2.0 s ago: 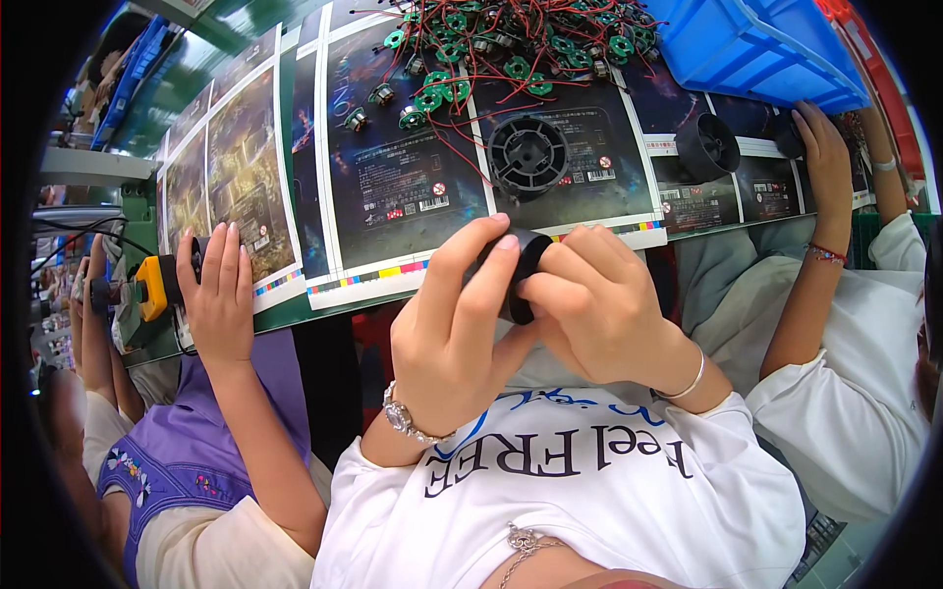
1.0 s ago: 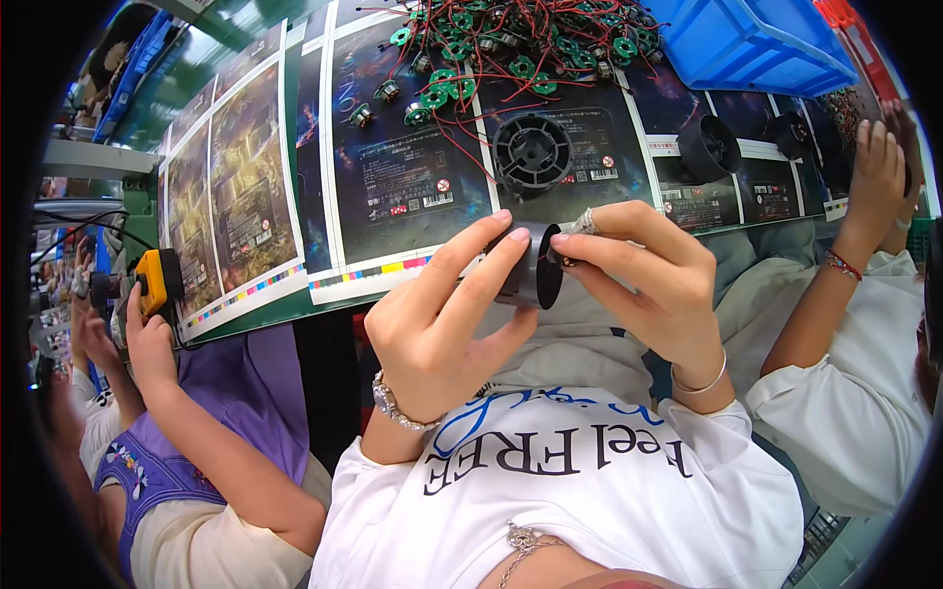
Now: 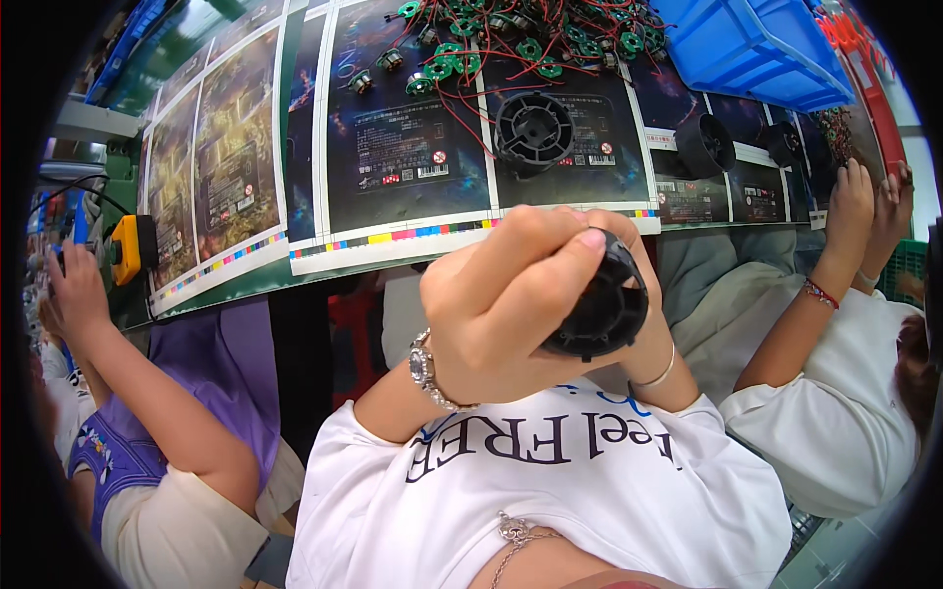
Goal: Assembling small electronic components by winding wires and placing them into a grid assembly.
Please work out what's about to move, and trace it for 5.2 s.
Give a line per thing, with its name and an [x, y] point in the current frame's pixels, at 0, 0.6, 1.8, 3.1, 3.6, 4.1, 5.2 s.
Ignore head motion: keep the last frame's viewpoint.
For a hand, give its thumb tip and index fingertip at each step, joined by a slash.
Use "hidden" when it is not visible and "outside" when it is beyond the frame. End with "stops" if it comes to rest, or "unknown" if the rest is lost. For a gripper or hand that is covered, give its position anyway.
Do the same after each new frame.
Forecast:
black round fan housing: [597, 299] [404, 221] [211, 195] [211, 195] hidden hidden hidden
black round fan housing: [704, 146] [704, 146] [700, 152] [521, 249] [517, 246] [541, 264] [647, 270]
green circuit board with red wires: hidden hidden [699, 52] [638, 314] [620, 293] [588, 278] hidden
left hand: [620, 297]/[612, 237] [414, 263]/[389, 210] [669, 219]/[689, 204] [549, 257]/[513, 197] [516, 270]/[528, 214] [522, 283]/[549, 256] [632, 266]/[664, 235]
right hand: [568, 278]/[579, 249] [459, 261]/[422, 249] [698, 35]/[695, 23] [594, 307]/[591, 295] [588, 277]/[592, 267] [566, 291]/[570, 268] [581, 277]/[574, 243]

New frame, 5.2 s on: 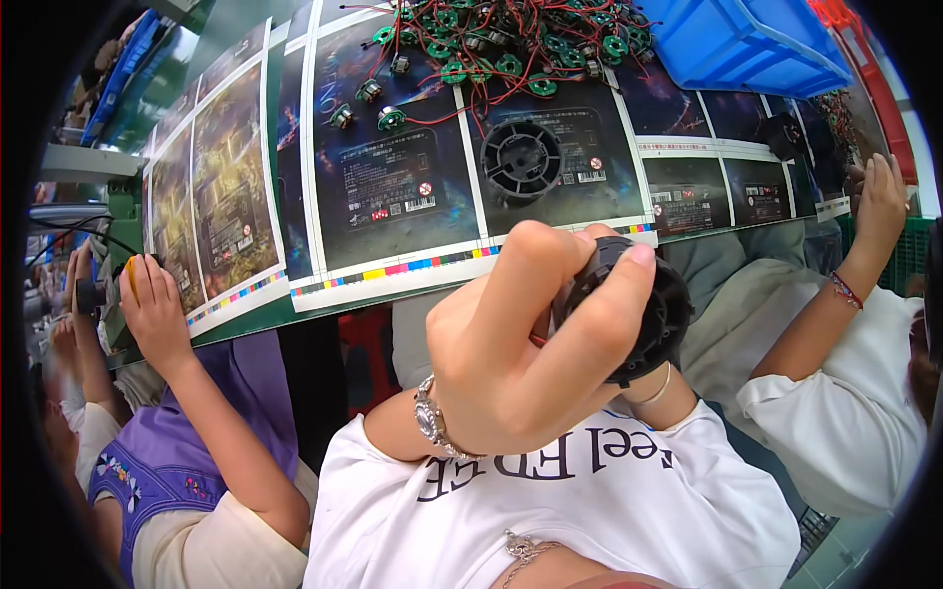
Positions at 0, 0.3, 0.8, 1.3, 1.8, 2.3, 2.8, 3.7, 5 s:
black round fan housing: [626, 309] [592, 291] [401, 251] [183, 250] hidden hidden hidden hidden hidden
black round fan housing: [520, 161] [520, 161] [520, 161] [520, 161] [520, 161] [487, 200] [434, 262] [458, 263] [518, 306]
green circuit board with red wires: [390, 119] [390, 119] [390, 119] [376, 94] [684, 167] [665, 291] [590, 330] [528, 327] [552, 304]
left hand: [623, 290]/[651, 261] [594, 318]/[618, 274] [420, 278]/[376, 219] [297, 231]/[208, 221] [498, 211]/[487, 149] [504, 244]/[435, 158] [484, 263]/[421, 201] [483, 269]/[441, 222] [512, 336]/[513, 272]
right hand: [575, 299]/[566, 264] [608, 278]/[606, 231] [444, 291]/[413, 272] [398, 161]/[374, 128] [669, 183]/[677, 153] [633, 299]/[655, 266] [575, 349]/[573, 347] [530, 344]/[518, 340] [557, 325]/[549, 294]

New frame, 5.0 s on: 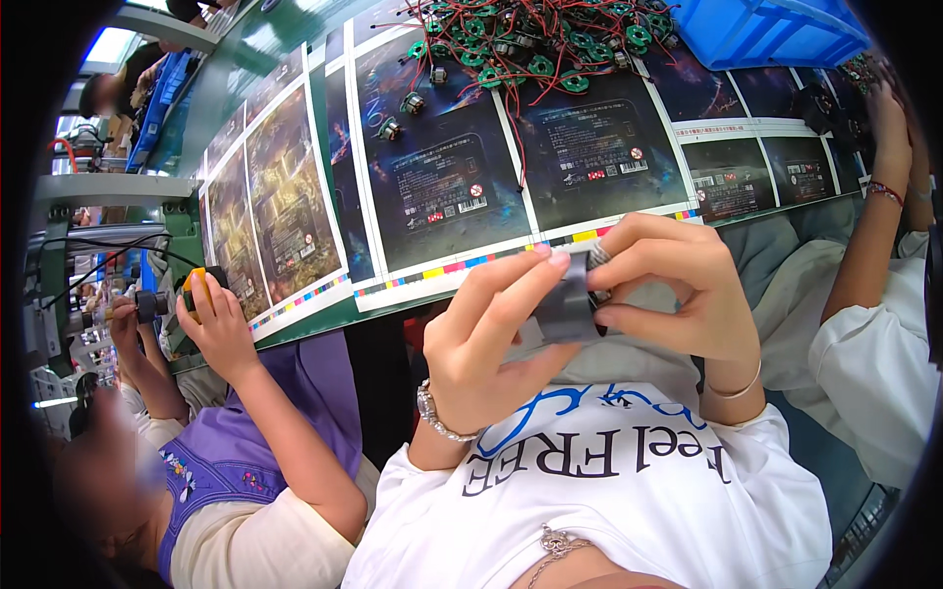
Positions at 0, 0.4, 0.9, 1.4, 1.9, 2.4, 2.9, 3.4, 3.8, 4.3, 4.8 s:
black round fan housing: [566, 297] [609, 317] [637, 322] [635, 209] [604, 235] [596, 237] [359, 254] [263, 231] [263, 231] hidden hidden
black round fan housing: hidden hidden hidden hidden [817, 106] [817, 106] [817, 106] [814, 116] [662, 216] [364, 218] [337, 214]
black round fan housing: hidden hidden hidden hidden hidden hidden hidden [851, 118] [683, 156] [306, 156] [306, 156]
left hand: [567, 329]/[561, 265] [649, 339]/[618, 266] [643, 314]/[650, 273] [596, 311]/[592, 221] [590, 286]/[597, 189] [581, 304]/[590, 218] [379, 277]/[343, 238] [371, 246]/[305, 216] [452, 248]/[358, 203] [407, 250]/[366, 205] [361, 249]/[370, 193]
right hand: [608, 316]/[597, 286] [605, 309]/[584, 246] [609, 313]/[600, 257] [667, 251]/[650, 228] [623, 274]/[601, 246] [599, 275]/[575, 250] [765, 121]/[801, 94] [788, 108]/[822, 104] [615, 244]/[643, 179] [478, 255]/[430, 227] [648, 70]/[646, 2]

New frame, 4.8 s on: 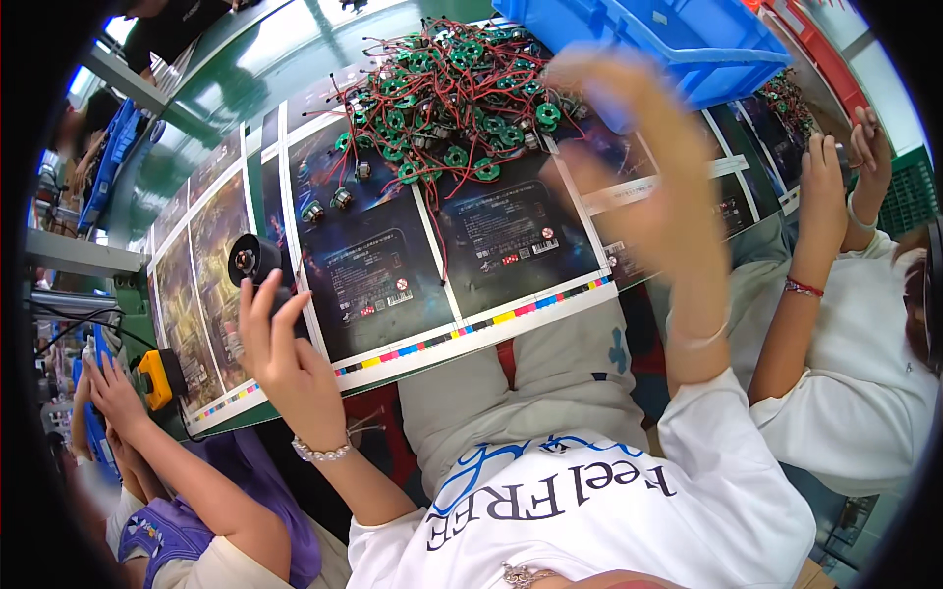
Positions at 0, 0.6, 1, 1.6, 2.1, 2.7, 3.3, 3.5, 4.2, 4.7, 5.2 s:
black round fan housing: [280, 309] [231, 321] [223, 320] [223, 320] [223, 320] hidden hidden hidden hidden hidden hidden
black round fan housing: hidden hidden hidden hidden [776, 134] [443, 304] [498, 347] [508, 341] [530, 403] [484, 339] [486, 337]
green circuit board with red wires: hidden hidden hidden hidden [553, 115] [553, 115] [596, 246] [605, 249] [580, 335] [605, 358] [583, 377]
left hand: [303, 337]/[308, 284] [299, 327]/[295, 283] [302, 310]/[286, 275] [297, 314]/[287, 279] [304, 366]/[302, 361] [488, 332]/[438, 246] [513, 370]/[519, 301] [521, 368]/[525, 300] [550, 448]/[570, 368] [516, 355]/[488, 281] [521, 343]/[473, 286]
right hand: [557, 158]/[554, 91] [703, 49]/[703, 49] outside [689, 154]/[700, 120] [766, 147]/[776, 141] [588, 150]/[578, 133] [571, 254]/[562, 223] [595, 253]/[591, 219] [572, 343]/[552, 335] [581, 361]/[573, 351] [555, 384]/[545, 382]

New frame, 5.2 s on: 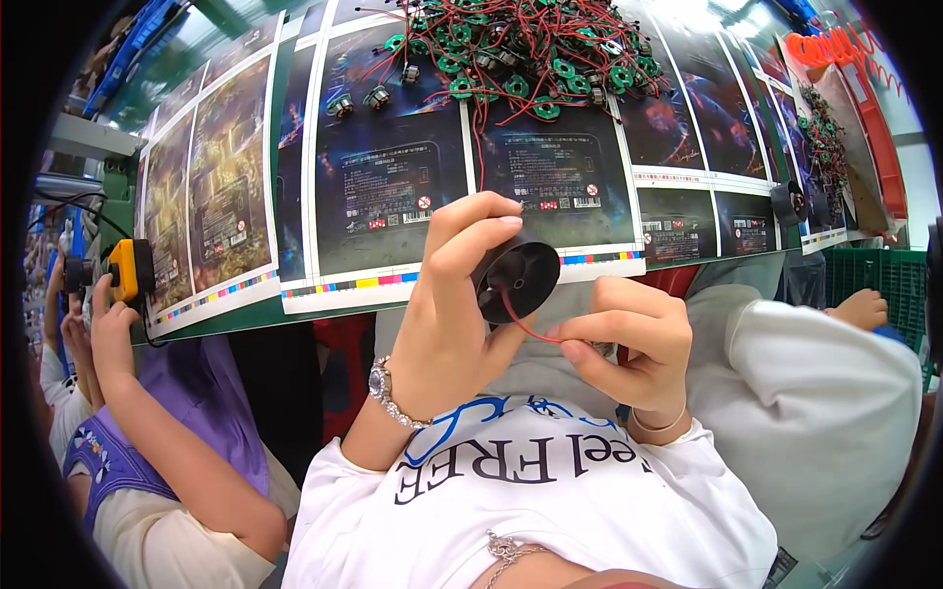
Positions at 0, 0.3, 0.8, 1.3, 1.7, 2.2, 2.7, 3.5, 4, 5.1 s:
black round fan housing: [516, 280] [531, 278] [544, 290] [568, 305] [618, 377] [622, 357] [582, 275] [196, 208] hidden hidden
black round fan housing: [788, 203] [788, 203] [788, 203] [788, 203] [788, 203] [788, 203] [788, 203] [532, 226] [226, 235] [173, 220]
left hand: [536, 297]/[513, 221] [526, 312]/[544, 242] [517, 328]/[553, 279] [533, 328]/[554, 291] [600, 361]/[624, 329] [621, 346]/[645, 300] [536, 304]/[569, 244] [316, 253]/[253, 188] [247, 237]/[223, 217] [410, 213]/[369, 144]
right hand: [563, 349]/[556, 344] [572, 341]/[572, 336] [567, 316]/[558, 297] [580, 329]/[584, 299] [592, 364]/[585, 317] [578, 331]/[576, 297] [584, 305]/[602, 285] [513, 264]/[515, 206] [552, 91]/outside [492, 56]/outside

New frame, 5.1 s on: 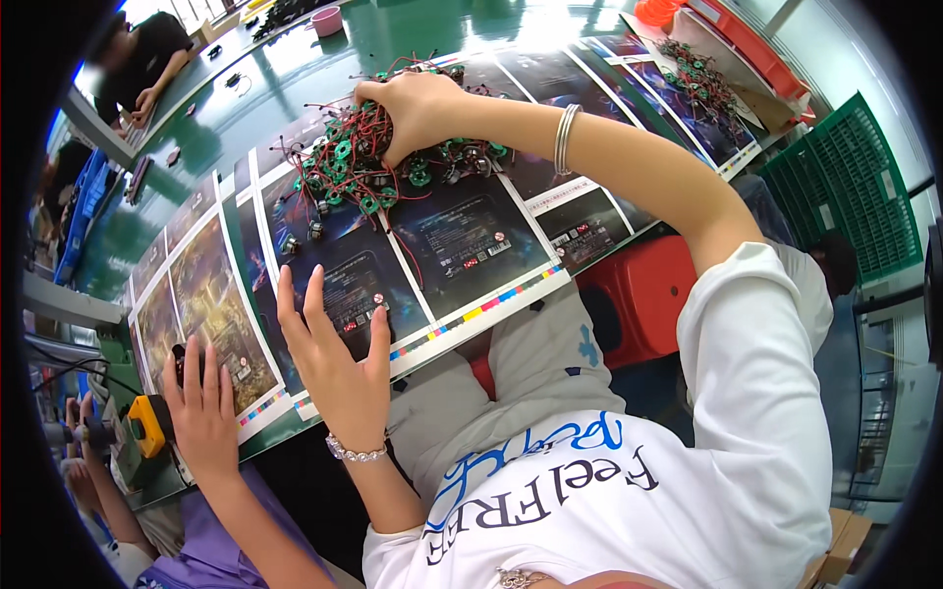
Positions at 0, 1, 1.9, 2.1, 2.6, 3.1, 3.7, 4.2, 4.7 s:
bunch of green circuit boards with red wires: [395, 130] [389, 72] outside outside [695, 17] [692, 60] [692, 60] hidden hidden
left hand: [372, 311]/[320, 267] [384, 311]/[333, 268] [380, 313]/[319, 267] [375, 322]/[316, 275] [366, 328]/[321, 282] [367, 327]/[332, 286] [386, 404]/[381, 392] outside outside
right hand: [390, 161]/[373, 106] [400, 56]/[387, 28] outside outside [702, 5]/[707, 2] [719, 41]/[729, 31] [527, 302]/[471, 293] [449, 328]/[405, 320] [501, 258]/[468, 275]

